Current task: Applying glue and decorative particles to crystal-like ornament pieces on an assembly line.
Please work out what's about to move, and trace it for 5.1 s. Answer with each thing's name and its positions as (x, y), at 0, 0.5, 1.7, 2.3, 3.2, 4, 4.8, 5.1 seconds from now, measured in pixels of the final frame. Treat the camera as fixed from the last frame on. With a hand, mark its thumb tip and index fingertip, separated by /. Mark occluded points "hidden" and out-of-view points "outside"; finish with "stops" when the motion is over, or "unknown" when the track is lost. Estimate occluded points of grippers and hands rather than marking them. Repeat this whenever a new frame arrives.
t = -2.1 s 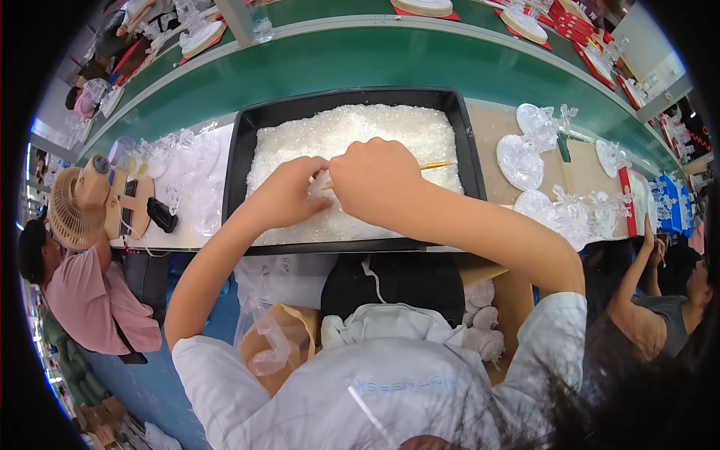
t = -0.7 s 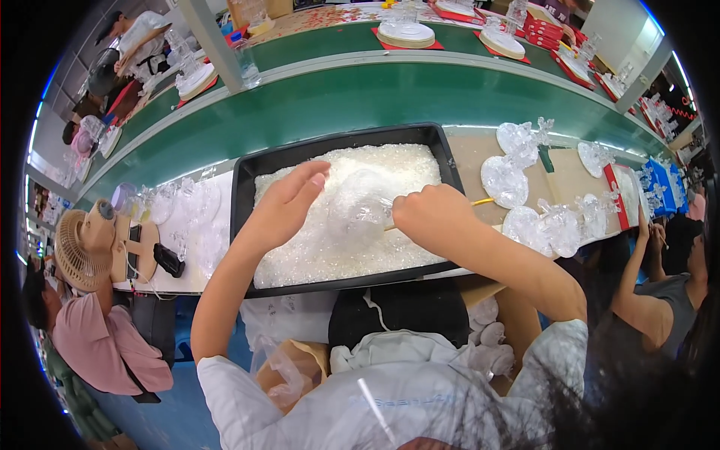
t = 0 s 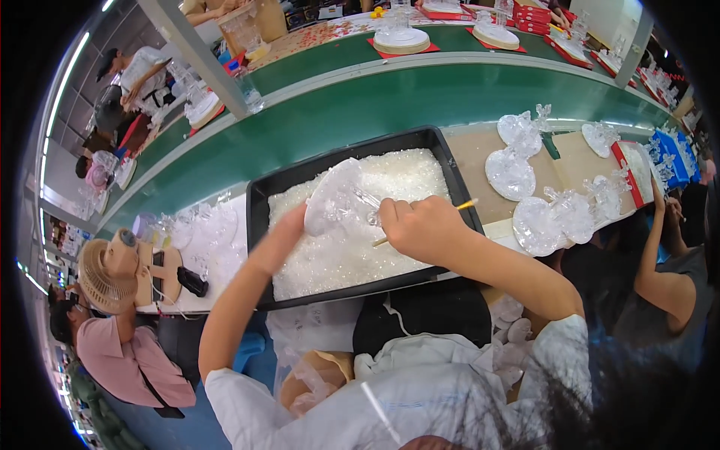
clear crystal ornament on round base: (343, 202) (337, 199) (345, 207) (363, 213) (335, 185) (340, 185) stops
small brush with gold ferrule: (428, 223) (428, 222) (430, 213) (385, 176) (398, 249) (391, 252) (389, 259) (389, 258)
left hand: (275, 181)/(305, 159) (275, 188)/(304, 165) (271, 162)/(288, 160) (348, 193)/(357, 169) (319, 210)/(302, 204) (329, 221)/(313, 231) (323, 216)/(294, 220) (329, 215)/(297, 217)
right hand: (397, 219)/(404, 218) (395, 217)/(401, 219) (387, 211)/(404, 209) (374, 179)/(364, 166) (392, 273)/(387, 247) (391, 267)/(386, 256) (385, 277)/(386, 257) (388, 274)/(382, 259)

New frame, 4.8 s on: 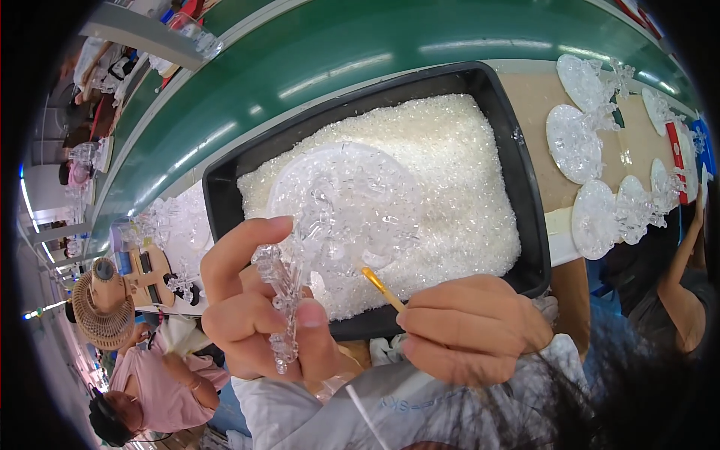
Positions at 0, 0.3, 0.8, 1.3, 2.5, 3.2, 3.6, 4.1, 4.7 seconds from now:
clear crystal ornament on round base: (335, 219) (342, 220) (355, 231) (360, 230) (320, 266) (330, 279) (330, 286) (330, 282) (329, 274)
small brush with gold ferrule: (421, 326) (421, 324) (427, 329) (429, 330) (443, 350) (424, 332) (434, 343) (440, 344) (447, 345)
left hand: (309, 295)/(263, 303) (318, 299)/(265, 305) (343, 332)/(306, 333) (342, 327)/(293, 339) (291, 225)/(272, 217) (298, 219)/(281, 241) (285, 239)/(278, 248) (263, 261)/(264, 269) (233, 259)/(254, 279)
right hand: (414, 347)/(417, 335) (419, 342)/(411, 340) (413, 339)/(409, 332) (416, 340)/(410, 334) (439, 372)/(454, 379) (420, 345)/(418, 351) (429, 352)/(430, 350) (431, 349)/(437, 347) (428, 361)/(440, 352)

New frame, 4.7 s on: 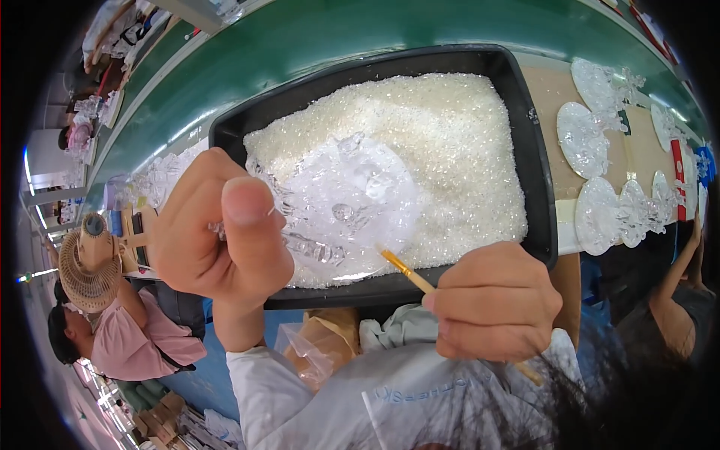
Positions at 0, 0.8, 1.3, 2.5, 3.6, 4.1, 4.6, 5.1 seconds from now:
clear crystal ornament on round base: (341, 211) (344, 204) (343, 199) (337, 210) (335, 224) (333, 237) (327, 255) (367, 162)
small brush with gold ferrule: (454, 310) (454, 300) (459, 306) (465, 311) (462, 304) (468, 306) (418, 239) (476, 233)
left hand: (243, 175)/(256, 216) (229, 229)/(249, 239) (226, 261)/(247, 251) (218, 293)/(240, 267) (229, 337)/(240, 283) (244, 336)/(245, 304) (259, 373)/(244, 291) (228, 161)/(225, 128)
right hand: (432, 329)/(447, 316) (432, 300)/(451, 297) (439, 303)/(461, 301) (444, 318)/(467, 314) (438, 315)/(466, 304) (446, 325)/(465, 312) (395, 262)/(380, 227) (438, 257)/(448, 245)

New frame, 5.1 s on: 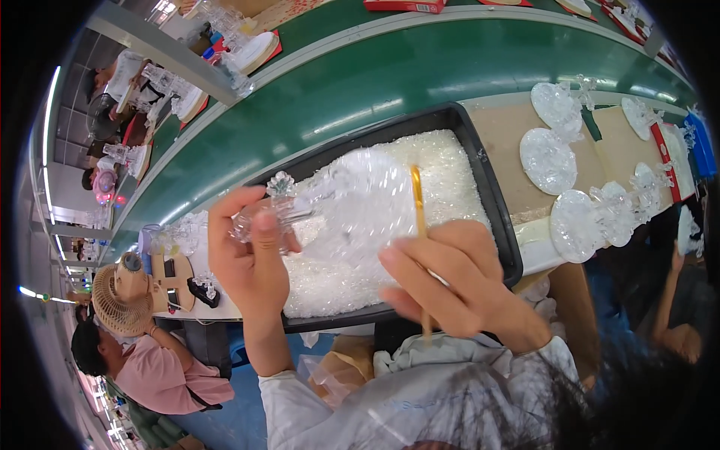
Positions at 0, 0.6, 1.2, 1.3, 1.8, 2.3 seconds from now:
clear crystal ornament on round base: (349, 211) (322, 235) (323, 235) (324, 232) (329, 237) (331, 237)
small brush with gold ferrule: (423, 250) (423, 307) stops
left hand: (262, 213)/(257, 192) (242, 251)/(225, 246) (247, 264)/(224, 255) (250, 262)/(228, 252) (239, 256)/(224, 248) (242, 260)/(226, 252)
right hand: (401, 270)/(400, 258) (421, 324)/(431, 323) (414, 325)/(424, 324) (418, 319)/(428, 320) (420, 331)/(432, 323) (413, 324)/(425, 317)

